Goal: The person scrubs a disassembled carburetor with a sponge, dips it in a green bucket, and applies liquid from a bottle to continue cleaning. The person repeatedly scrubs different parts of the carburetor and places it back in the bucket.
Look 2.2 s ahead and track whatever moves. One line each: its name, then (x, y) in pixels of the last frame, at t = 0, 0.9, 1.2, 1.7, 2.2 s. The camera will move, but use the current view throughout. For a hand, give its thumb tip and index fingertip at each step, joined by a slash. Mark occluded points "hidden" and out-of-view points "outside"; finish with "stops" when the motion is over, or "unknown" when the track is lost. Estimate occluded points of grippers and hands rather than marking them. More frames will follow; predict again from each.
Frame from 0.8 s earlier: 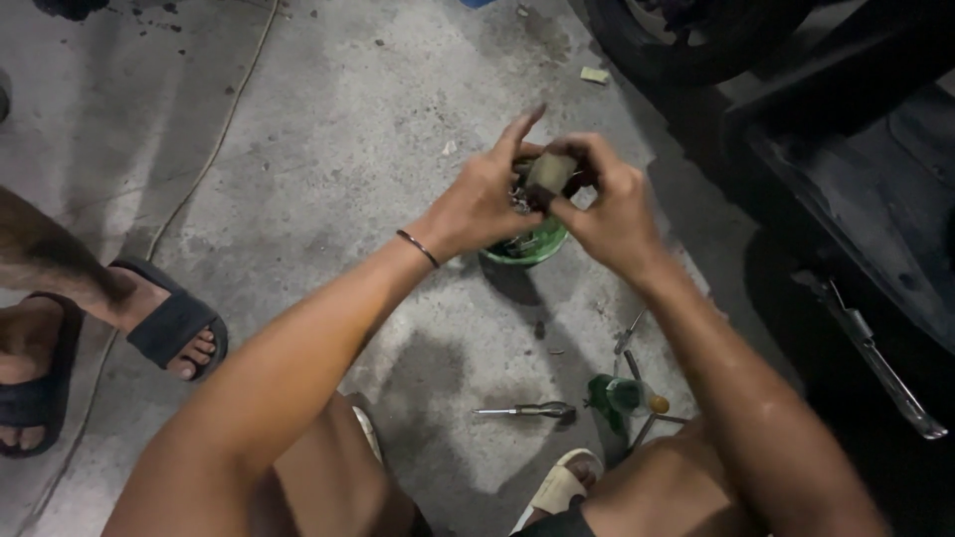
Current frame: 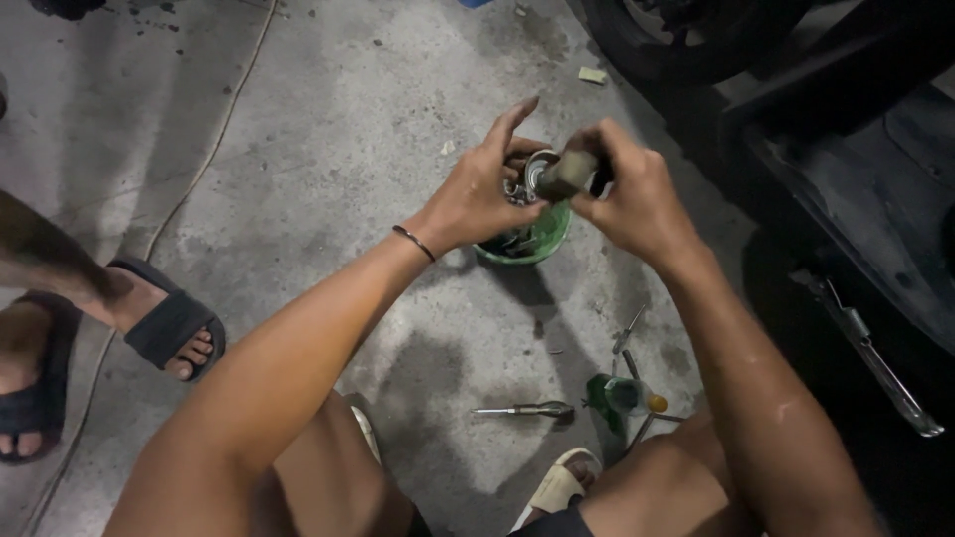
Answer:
dirty gray-green sponge: (567, 176) (570, 183) (567, 181) (578, 158) (580, 172)
left hand: (550, 209)/(535, 97) (543, 213)/(542, 100) (558, 222)/(554, 109) (550, 214)/(544, 99) (548, 224)/(555, 110)
right hand: (573, 196)/(574, 153) (565, 201)/(565, 159) (561, 184)/(563, 156) (550, 173)/(575, 139) (569, 191)/(570, 151)

